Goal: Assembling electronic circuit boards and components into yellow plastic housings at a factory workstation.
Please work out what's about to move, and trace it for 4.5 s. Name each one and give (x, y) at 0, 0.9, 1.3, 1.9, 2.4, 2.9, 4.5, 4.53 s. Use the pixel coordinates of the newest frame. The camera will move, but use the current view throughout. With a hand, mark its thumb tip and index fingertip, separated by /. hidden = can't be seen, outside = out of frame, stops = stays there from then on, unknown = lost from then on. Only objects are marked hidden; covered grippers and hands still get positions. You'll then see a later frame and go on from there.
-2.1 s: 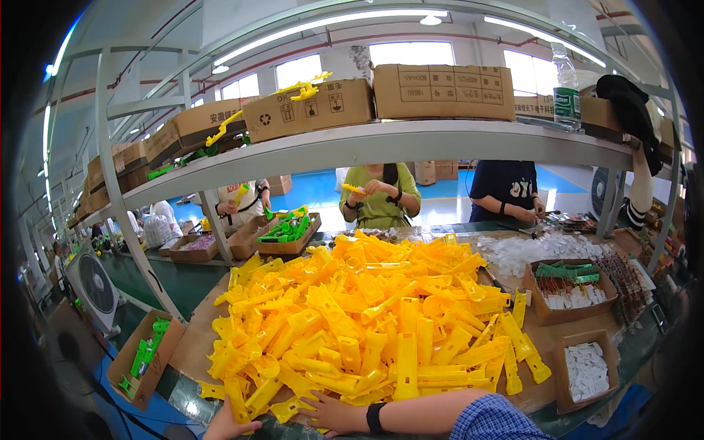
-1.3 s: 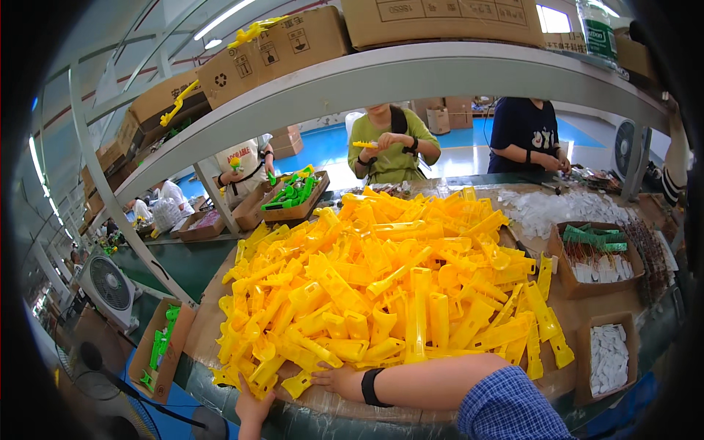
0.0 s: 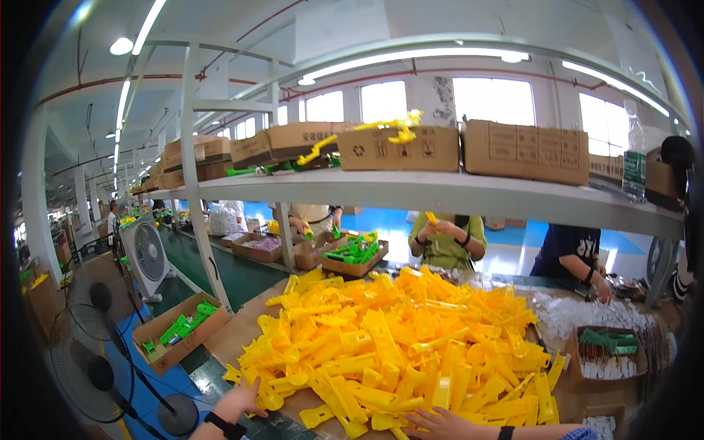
shallow cardboard tray: (284, 143) (300, 141) (287, 132) (296, 129) (292, 145) stops
left hand: (271, 411)/(257, 373) (283, 174)/(282, 141) (265, 182)/(263, 151) (281, 164)/(280, 127) (290, 176)/(283, 129) (255, 206)/(251, 171) outside outside
right hand: outside/(414, 433) outside/(482, 439) outside outside outside outside (544, 173)/(556, 132) (544, 173)/(556, 131)

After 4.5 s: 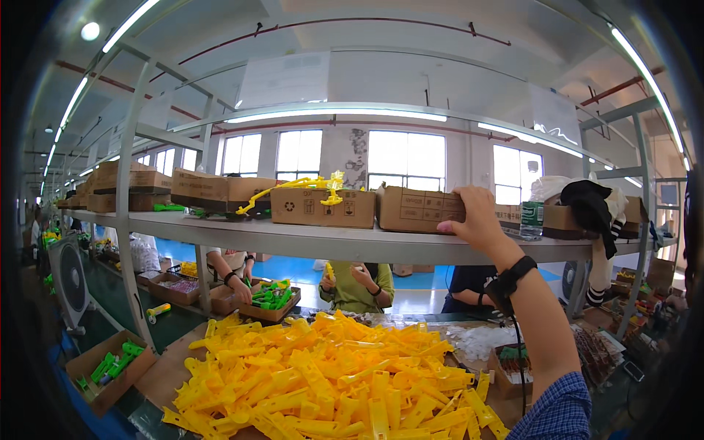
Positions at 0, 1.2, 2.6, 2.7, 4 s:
shallow cardboard tray: (223, 192) (237, 194) (109, 245) (101, 256) (202, 419)
bunch of long yellow plastic parts: hidden hidden (133, 245) (126, 257) outside
left hand: outside (203, 212)/(221, 172) (105, 326)/(101, 302) (102, 345)/(98, 325) unknown
right hand: (443, 227)/(454, 193) (448, 198)/(456, 190) (458, 199)/(462, 189) (458, 199)/(461, 189) outside

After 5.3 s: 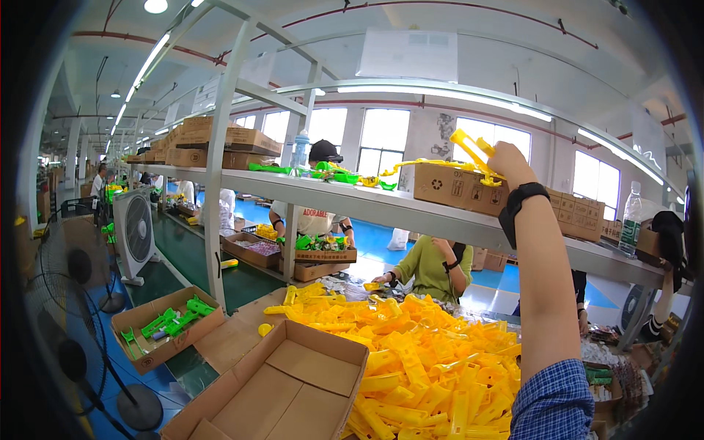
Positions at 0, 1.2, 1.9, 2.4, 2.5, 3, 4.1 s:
shallow cardboard tray: (280, 390) (265, 392) (262, 394) (261, 395) (263, 395) (255, 407) (280, 402)
bunch of long yellow plastic parts: (475, 154) (485, 161) (491, 171) (498, 173) stops
right hand: (492, 160)/(495, 156) (475, 162)/(482, 153) (488, 158)/(478, 147) (514, 127)/(510, 123) (534, 124)/(528, 119) outside outside

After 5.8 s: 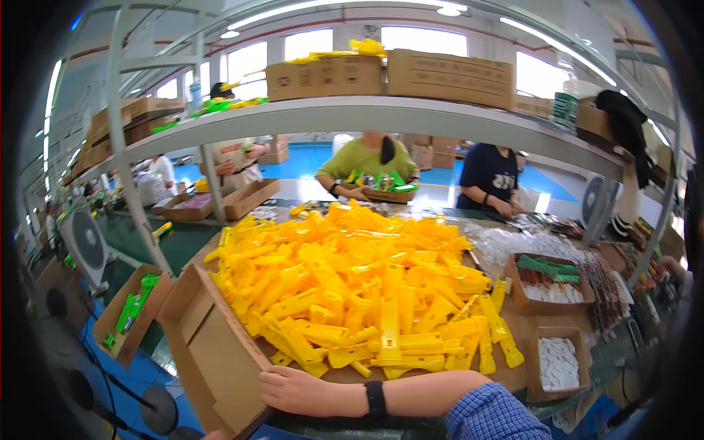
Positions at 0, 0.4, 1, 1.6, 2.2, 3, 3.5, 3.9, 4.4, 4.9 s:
shallow cardboard tray: (211, 352) (220, 400) (248, 428) (241, 368) (247, 381) stops
left hand: outside/(206, 433) outside/(162, 428) outside (213, 397)/(199, 386) (207, 412)/(197, 396) (450, 422)/(450, 415) (455, 384)/(452, 381) (442, 353)/(445, 357) (412, 333)/(418, 335) (430, 341)/(427, 337)
right hand: (277, 404)/(270, 395) outside/(313, 439) outside (311, 418)/(312, 411) outside/(326, 435) outside (526, 403)/(529, 387) (529, 396)/(533, 383) (381, 419)/(380, 409) (387, 420)/(386, 417)

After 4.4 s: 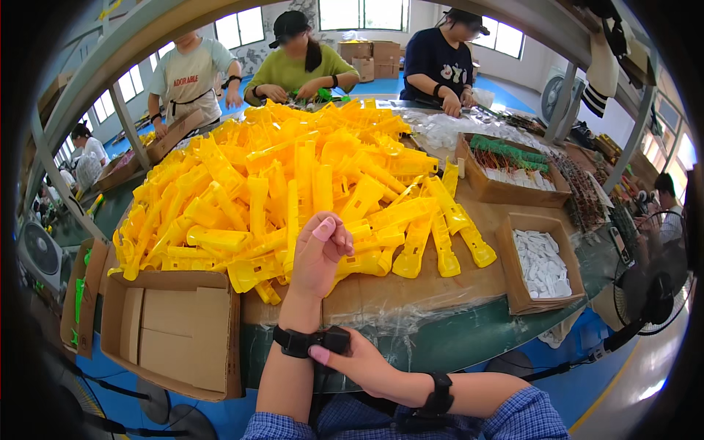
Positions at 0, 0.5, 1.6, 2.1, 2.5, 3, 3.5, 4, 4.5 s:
bunch of green circuit board strips with wires and white tabs: (508, 154) (508, 154) (508, 154) (505, 156) (499, 149) (498, 106) (451, 226) (376, 279) (393, 258)
left hand: (327, 222)/(337, 224) (358, 232)/(354, 228) (376, 270)/(373, 268) (381, 294)/(376, 288) (378, 286)/(375, 282) (375, 278)/(374, 276) (332, 277)/(327, 262) (368, 290)/(356, 273) (365, 279)/(357, 259)
right hand: (314, 353)/(319, 338) (322, 354)/(326, 348) (509, 204)/(511, 188) (494, 166)/(493, 148) (500, 155)/(497, 145) (515, 116)/(512, 98) (485, 219)/(480, 206) (398, 280)/(394, 260) (419, 260)/(421, 240)

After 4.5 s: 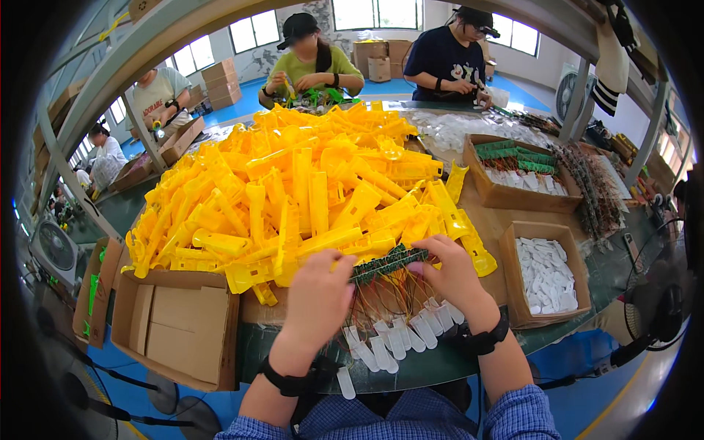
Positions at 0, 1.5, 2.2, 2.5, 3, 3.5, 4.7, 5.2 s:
green circuit board strip with wires and white tabs: hidden (403, 272) (401, 255) (407, 252) (406, 245) (406, 244) (425, 294) (433, 297)
left hand: (356, 285)/(349, 265) (386, 290)/(379, 272) (370, 272)/(361, 256) (369, 273)/(361, 256) (356, 266)/(347, 245) (353, 265)/(335, 244) (409, 316)/(389, 310) (417, 318)/(412, 302)
right hand: (414, 268)/(417, 248) (423, 276)/(421, 256) (446, 256)/(449, 240) (452, 249)/(457, 233) (461, 243)/(465, 229) (459, 243)/(463, 225) (470, 286)/(473, 284) (430, 305)/(437, 283)

